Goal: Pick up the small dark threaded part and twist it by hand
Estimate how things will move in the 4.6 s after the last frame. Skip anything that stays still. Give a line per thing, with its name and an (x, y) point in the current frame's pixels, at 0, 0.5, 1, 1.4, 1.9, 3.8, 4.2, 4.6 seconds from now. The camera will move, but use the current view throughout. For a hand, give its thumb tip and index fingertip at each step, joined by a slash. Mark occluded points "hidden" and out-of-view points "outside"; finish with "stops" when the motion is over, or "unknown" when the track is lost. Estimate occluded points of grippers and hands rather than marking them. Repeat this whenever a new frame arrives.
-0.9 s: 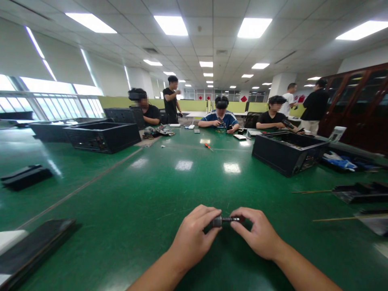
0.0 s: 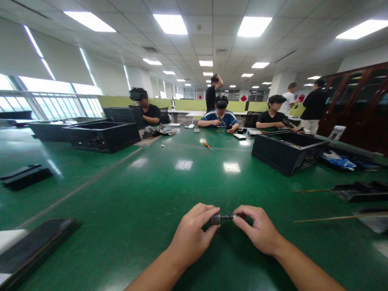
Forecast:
metal shaft with cylindrical head: (217, 219) (215, 218) (190, 195) (118, 221) (93, 242) (99, 230) (201, 210) (211, 225)
small dark coil spring: (236, 217) (238, 215) (234, 218) (229, 224) (222, 227) (95, 225) (208, 207) (219, 226)
left hand: (216, 223)/(223, 212) (215, 222)/(221, 210) (194, 199)/(191, 187) (133, 220)/(129, 212) (170, 234)/(173, 211) (109, 229)/(105, 225) (200, 216)/(203, 204) (208, 231)/(216, 215)
right hand: (234, 219)/(234, 223) (237, 219)/(236, 220) (234, 221)/(234, 221) (228, 229)/(228, 228) (221, 233)/(219, 234) (222, 257)/(211, 246) (223, 244)/(219, 219) (224, 239)/(221, 216)

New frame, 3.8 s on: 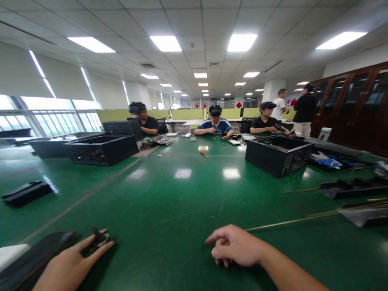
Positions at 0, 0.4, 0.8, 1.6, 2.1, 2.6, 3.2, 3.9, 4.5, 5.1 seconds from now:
metal shaft with cylindrical head: (101, 239) (194, 213) (203, 227) (207, 232) (206, 232) (206, 233) (205, 232) (205, 230) stops
small dark coil spring: (97, 234) (201, 211) (212, 228) (219, 232) (219, 232) (219, 233) (218, 233) (219, 231) (220, 230) (222, 228)
left hand: (110, 238)/(107, 234) (194, 220)/(197, 208) (202, 234)/(208, 218) (208, 238)/(213, 227) (208, 238)/(213, 227) (207, 238)/(213, 227) (206, 238)/(212, 226) (206, 237)/(212, 226) (205, 235)/(211, 224) (204, 234)/(209, 223)
right hand: (214, 257)/(205, 248) (216, 245)/(212, 222) (217, 241)/(214, 219) (217, 237)/(214, 236) (218, 237)/(214, 236) (218, 237)/(214, 237) (220, 236)/(218, 237) (220, 236)/(219, 237) (221, 233)/(219, 234) (222, 232)/(220, 233)

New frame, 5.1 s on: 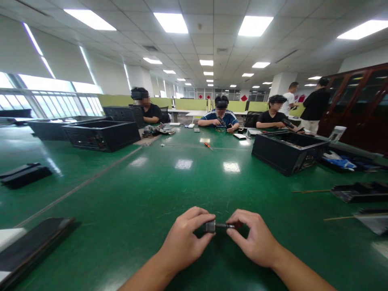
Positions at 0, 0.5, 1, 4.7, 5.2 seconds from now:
metal shaft with cylindrical head: (212, 226) (211, 225) (211, 223) (96, 241) (109, 225)

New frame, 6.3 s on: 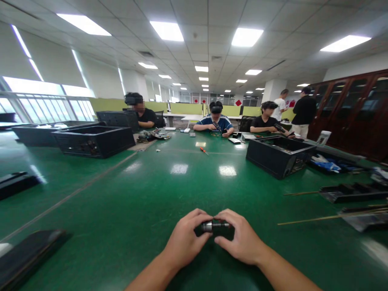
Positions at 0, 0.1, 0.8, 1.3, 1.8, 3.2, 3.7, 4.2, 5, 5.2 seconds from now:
right hand: (220, 240)/(214, 222) (219, 238)/(215, 226) (218, 232)/(216, 232) stops

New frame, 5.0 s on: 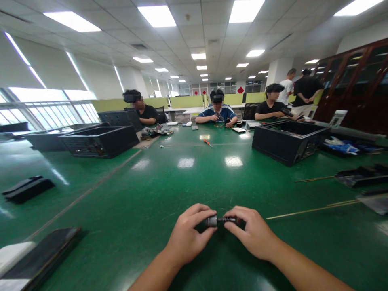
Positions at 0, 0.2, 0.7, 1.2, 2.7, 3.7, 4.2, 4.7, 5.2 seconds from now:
metal shaft with cylindrical head: (213, 221) (213, 221) (210, 220) (209, 219) hidden (91, 256) (91, 256) (136, 220) (217, 222)
small dark coil spring: (227, 220) (228, 220) (228, 218) (232, 216) (228, 220) hidden hidden (138, 209) (225, 220)
left hand: (213, 227)/(218, 215) (213, 225)/(218, 215) (209, 224)/(214, 212) (209, 222)/(213, 210) (163, 239)/(159, 214) unknown
right hand: (226, 224)/(223, 225) (226, 223)/(223, 223) (227, 222)/(224, 222) (230, 221)/(226, 219) (229, 215)/(228, 227) (224, 231)/(220, 233) (224, 232)/(219, 234) (224, 231)/(217, 227) (227, 238)/(223, 207)

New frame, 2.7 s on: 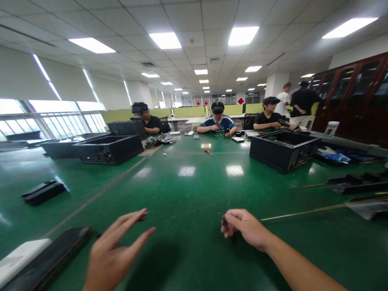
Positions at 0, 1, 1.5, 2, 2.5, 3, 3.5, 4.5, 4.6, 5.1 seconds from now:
metal shaft with cylindrical head: hidden (110, 244) (110, 244) (146, 215) (213, 219) (212, 219) (214, 220) (212, 219) stops
small dark coil spring: (224, 221) hidden hidden (146, 209) (222, 221) (223, 222) (224, 223) (224, 221) stops
right hand: (224, 215)/(224, 228) (220, 229)/(217, 233) (220, 231)/(216, 234) (220, 230)/(215, 228) (223, 238)/(220, 210) (226, 233)/(219, 218) (224, 227)/(221, 224) (225, 224)/(223, 224) (225, 224)/(223, 224) (224, 221)/(223, 224)

